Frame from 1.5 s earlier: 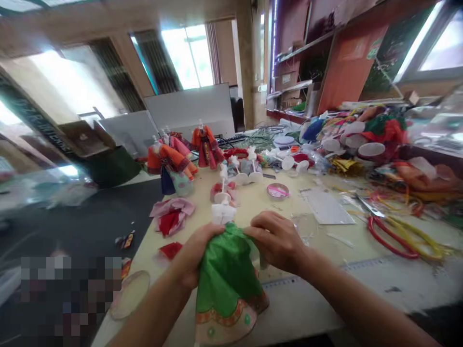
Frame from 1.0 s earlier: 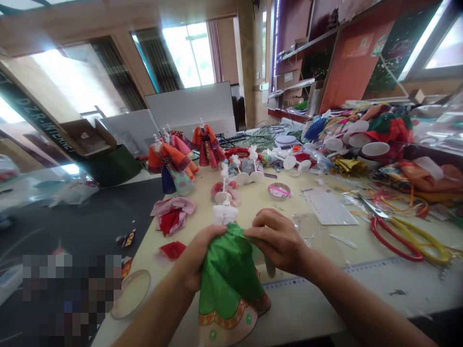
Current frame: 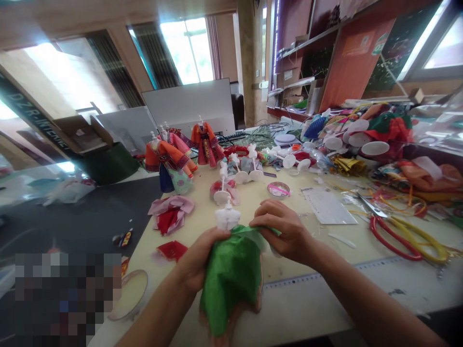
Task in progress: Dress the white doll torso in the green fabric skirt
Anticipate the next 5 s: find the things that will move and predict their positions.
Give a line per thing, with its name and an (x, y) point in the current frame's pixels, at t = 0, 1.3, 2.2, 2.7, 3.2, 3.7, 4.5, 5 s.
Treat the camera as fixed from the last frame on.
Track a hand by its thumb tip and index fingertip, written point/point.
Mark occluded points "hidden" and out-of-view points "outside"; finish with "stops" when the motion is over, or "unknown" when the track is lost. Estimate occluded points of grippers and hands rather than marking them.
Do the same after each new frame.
white tape backing strip: hidden (247, 238) (250, 249) (250, 252) (251, 244) (258, 242) hidden hidden
left hand: (232, 233)/(242, 228) (229, 237)/(240, 238) (226, 236)/(231, 230) (226, 236)/(232, 231) (229, 237)/(235, 231) (229, 237)/(234, 230) (229, 238)/(236, 233) (229, 237)/(237, 237)
right hand: (260, 226)/(249, 228) (252, 258)/(245, 250) (259, 271)/(265, 280) (264, 275)/(264, 283) (248, 247)/(242, 238) (256, 240)/(245, 236) (269, 251)/(257, 252) (265, 263)/(253, 262)

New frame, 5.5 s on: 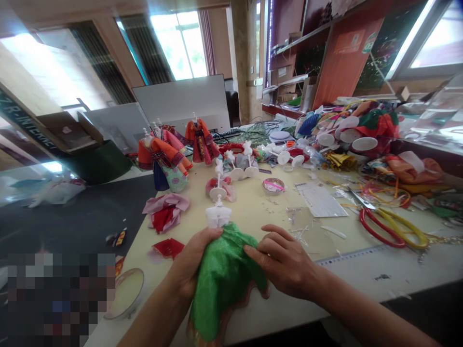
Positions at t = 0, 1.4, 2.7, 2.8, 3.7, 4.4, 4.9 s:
white doll torso on stand: (218, 216) (205, 210) (203, 229) (205, 226) stops
green fabric skirt: (224, 277) (219, 254) (207, 293) (216, 284) (225, 281) stops
left hand: (224, 230)/(232, 229) (218, 220)/(204, 196) (209, 248)/(211, 227) (208, 245)/(207, 226) (213, 243)/(212, 226) stops
right hand: (260, 259)/(245, 253) (240, 229)/(237, 218) (215, 244)/(207, 192) (230, 232)/(222, 198) (232, 238)/(227, 240) (230, 236)/(224, 236) (229, 235)/(222, 236)

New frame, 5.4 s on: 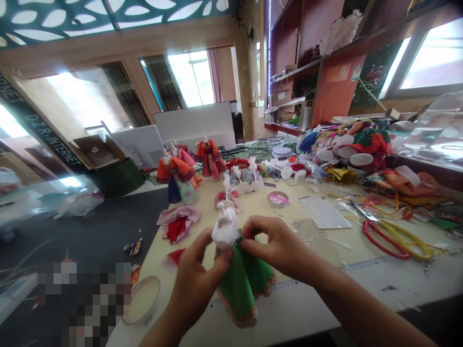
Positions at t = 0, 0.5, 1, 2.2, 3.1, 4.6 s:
green fabric skirt: (242, 280) (244, 278) (246, 278) (249, 272) (249, 274) (238, 278)
left hand: (230, 247)/(229, 232) (235, 245)/(233, 228) (236, 242)/(233, 229) (246, 244)/(240, 226) (246, 244)/(241, 229) (239, 239)/(232, 226)
right hand: (244, 243)/(244, 244) (248, 238)/(245, 244) (251, 245)/(253, 250) (262, 240)/(262, 244) (254, 239)/(252, 244) (250, 247)/(241, 240)

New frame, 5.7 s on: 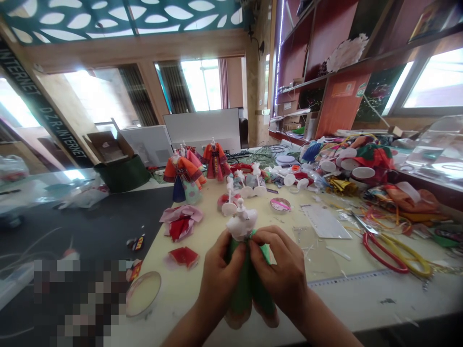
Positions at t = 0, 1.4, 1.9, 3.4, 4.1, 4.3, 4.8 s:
white doll torso on stand: (242, 224) (250, 218) (246, 214) (217, 190) (221, 193) stops
green fabric skirt: (246, 280) (261, 262) (258, 259) (226, 224) (228, 228) stops
left hand: (246, 241)/(247, 231) (253, 233)/(251, 226) (253, 229)/(247, 215) (219, 200)/(220, 195) (224, 203)/(221, 195) stops
right hand: (255, 241)/(252, 243) (264, 231)/(259, 235) (265, 233)/(250, 229) (326, 226)/(331, 227) (234, 204)/(233, 208) (233, 205)/(232, 209) (232, 206)/(232, 213)

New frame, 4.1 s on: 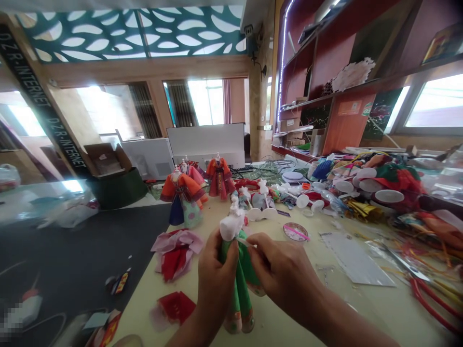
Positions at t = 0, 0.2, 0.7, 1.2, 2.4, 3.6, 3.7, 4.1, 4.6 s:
left hand: (236, 240)/(232, 228) (236, 241)/(233, 229) (237, 240)/(231, 225) (237, 240)/(234, 225) (231, 243)/(227, 232) (233, 245)/(229, 234) (232, 244)/(227, 232) (233, 245)/(230, 237) (232, 241)/(228, 230)
right hand: (253, 247)/(249, 250) (251, 248)/(247, 251) (249, 248)/(248, 258) (249, 244)/(247, 252) (251, 247)/(244, 248) (254, 250)/(246, 255) (254, 251)/(243, 247) stops

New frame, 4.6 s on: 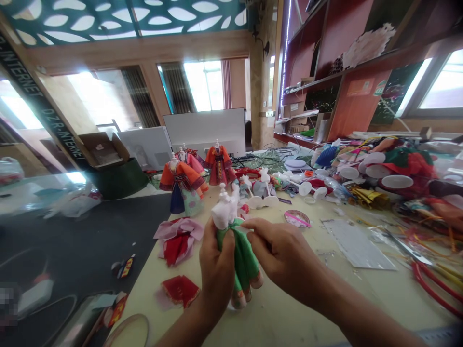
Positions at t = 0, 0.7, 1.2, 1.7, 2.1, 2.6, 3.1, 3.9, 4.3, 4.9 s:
white doll torso on stand: (224, 213) (227, 217) (241, 213) (238, 219) (236, 222) (224, 225) (186, 204) (209, 204) (214, 203) (214, 209)
green fabric skirt: (244, 259) (245, 251) (250, 259) (248, 263) (242, 261) (238, 265) (205, 244) (223, 237) (227, 238) (226, 243)
left hand: (231, 228)/(228, 217) (240, 234)/(226, 215) (223, 219)/(230, 214) (239, 244)/(242, 222) (239, 244)/(242, 223) (237, 245)/(235, 234) (199, 221)/(194, 214) (223, 219)/(217, 211) (229, 223)/(221, 211) (224, 225)/(221, 207)
right hand: (250, 234)/(242, 237) (235, 241)/(235, 227) (244, 228)/(238, 219) (250, 245)/(249, 235) (251, 244)/(245, 239) (258, 252)/(262, 258) (258, 235)/(264, 240) (258, 232)/(265, 239) (255, 233)/(263, 240) (254, 236)/(262, 243)

